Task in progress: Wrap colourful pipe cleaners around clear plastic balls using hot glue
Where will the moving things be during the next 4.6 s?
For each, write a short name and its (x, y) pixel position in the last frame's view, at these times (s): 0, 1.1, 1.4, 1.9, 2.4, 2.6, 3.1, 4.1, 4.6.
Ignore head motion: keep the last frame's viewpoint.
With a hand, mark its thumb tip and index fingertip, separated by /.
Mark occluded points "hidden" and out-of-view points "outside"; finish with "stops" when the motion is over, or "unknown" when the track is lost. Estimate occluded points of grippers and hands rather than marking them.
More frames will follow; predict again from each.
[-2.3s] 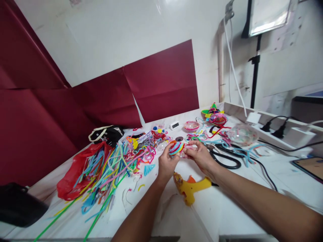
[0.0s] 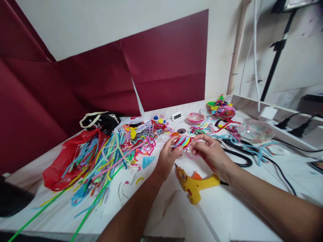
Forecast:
clear plastic ball wrapped in colourful pipe cleaners: (182, 144) (182, 146) (175, 142) (169, 141) (170, 143) (167, 142) (163, 137) (172, 141) (172, 141)
yellow hot glue gun: (191, 186) (191, 186) (191, 186) (191, 186) (191, 186) (191, 184) (199, 170) (205, 164) (205, 164)
pink pipe cleaner: (194, 149) (198, 162) (202, 156) (204, 151) (197, 149) (197, 149) (197, 149) hidden hidden
left hand: (182, 146)/(179, 136) (183, 150)/(182, 141) (178, 145)/(174, 137) (171, 144)/(167, 135) (176, 149)/(171, 137) (173, 147)/(167, 135) (167, 143)/(161, 133) (175, 147)/(170, 134) (175, 147)/(170, 134)
right hand: (190, 142)/(194, 140) (191, 142)/(194, 144) (196, 135)/(199, 139) (195, 143)/(197, 145) (223, 190)/(199, 175) (209, 187)/(193, 179) (208, 174)/(198, 168) (206, 165)/(202, 165) (206, 166)/(203, 165)

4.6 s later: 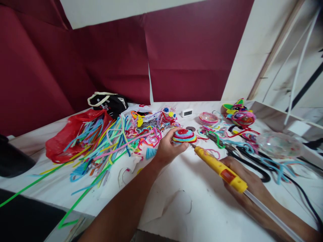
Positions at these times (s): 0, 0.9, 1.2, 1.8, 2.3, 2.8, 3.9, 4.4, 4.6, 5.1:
yellow hot glue gun: (221, 169) (222, 168) (222, 168) (222, 168) (223, 167) (222, 168) (223, 167) (223, 165) stops
right hand: (223, 172)/(218, 169) (223, 171)/(221, 172) (223, 169)/(221, 172) (224, 168)/(222, 172) (225, 168)/(223, 172) (224, 169)/(222, 172) (224, 168)/(225, 173) (225, 167)/(225, 172) stops

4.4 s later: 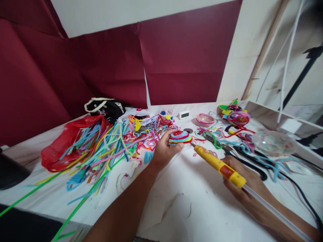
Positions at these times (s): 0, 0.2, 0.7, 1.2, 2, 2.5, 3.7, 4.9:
clear plastic ball wrapped in colourful pipe cleaners: (180, 138) (180, 138) (180, 137) (174, 134) (173, 134) (175, 135) (185, 141) (187, 143)
yellow hot glue gun: (220, 166) (220, 166) (220, 164) (208, 175) (193, 191) stops
pink pipe cleaner: hidden hidden hidden (197, 153) (198, 152) (214, 162) (206, 162) (208, 171)
left hand: (184, 144)/(179, 131) (184, 143)/(179, 131) (183, 143)/(179, 131) (174, 136)/(171, 129) (175, 136)/(171, 129) (178, 138)/(173, 129) (189, 146)/(183, 134) (194, 151)/(186, 136)

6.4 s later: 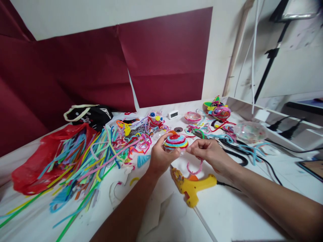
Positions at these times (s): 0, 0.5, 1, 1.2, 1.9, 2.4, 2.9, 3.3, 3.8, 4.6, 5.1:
clear plastic ball wrapped in colourful pipe cleaners: (175, 143) (177, 143) (181, 145) (181, 146) (182, 146) (182, 145) (183, 144) (183, 145) (179, 143) (174, 141) (177, 142)
pink pipe cleaner: (194, 172) (190, 170) (193, 174) (193, 176) (195, 176) (196, 176) (196, 175) (194, 176) (190, 173) (193, 163) (198, 150)
left hand: (178, 149)/(173, 134) (179, 150)/(174, 134) (182, 152)/(176, 135) (183, 153)/(177, 136) (184, 153)/(176, 136) (182, 150)/(177, 137) (191, 155)/(179, 137) (189, 154)/(179, 138) (182, 150)/(174, 133) (177, 148)/(169, 131) (179, 151)/(170, 131)
right hand: (186, 150)/(192, 153) (186, 150)/(190, 142) (188, 156)/(187, 143) (189, 157)/(188, 142) (190, 155)/(189, 141) (189, 154)/(190, 141) (189, 153)/(192, 140) (188, 154)/(192, 141) (187, 155)/(191, 140) (192, 150)/(194, 157) (195, 149)/(196, 153)

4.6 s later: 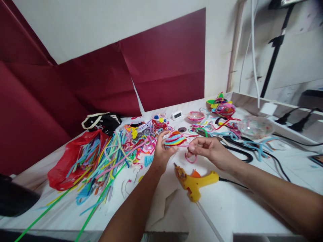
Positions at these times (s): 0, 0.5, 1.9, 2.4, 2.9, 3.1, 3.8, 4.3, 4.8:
clear plastic ball wrapped in colourful pipe cleaners: (175, 141) (177, 142) (178, 143) (179, 143) (181, 143) (181, 144) (179, 146) stops
pink pipe cleaner: (191, 160) (196, 148) (193, 147) (194, 156) (196, 155) (196, 155) (195, 158) (195, 158) (192, 152)
left hand: (178, 147)/(170, 132) (179, 149)/(171, 132) (180, 151)/(173, 133) (179, 150)/(173, 132) (181, 153)/(177, 135) (179, 151)/(178, 136) (185, 153)/(176, 136) (187, 154)/(178, 135) (184, 155)/(177, 134)
right hand: (189, 148)/(192, 155) (191, 147)/(194, 151) (190, 147)/(195, 147) (190, 145)/(187, 145) (189, 145)/(189, 144) (189, 146)/(190, 147) (187, 148)/(188, 145) stops

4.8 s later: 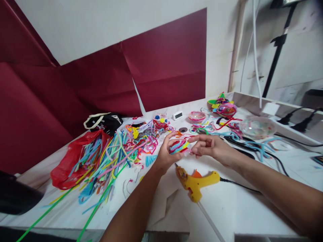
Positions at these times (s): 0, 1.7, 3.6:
clear plastic ball wrapped in colourful pipe cleaners: (179, 146) (159, 136) (168, 141)
yellow hot glue gun: (192, 184) (194, 160) (201, 144)
pink pipe cleaner: (193, 152) hidden (176, 147)
left hand: (185, 155)/(178, 134) (167, 142)/(157, 128) (176, 151)/(165, 128)
right hand: (192, 153)/(190, 144) (207, 166)/(201, 165) (208, 154)/(199, 155)

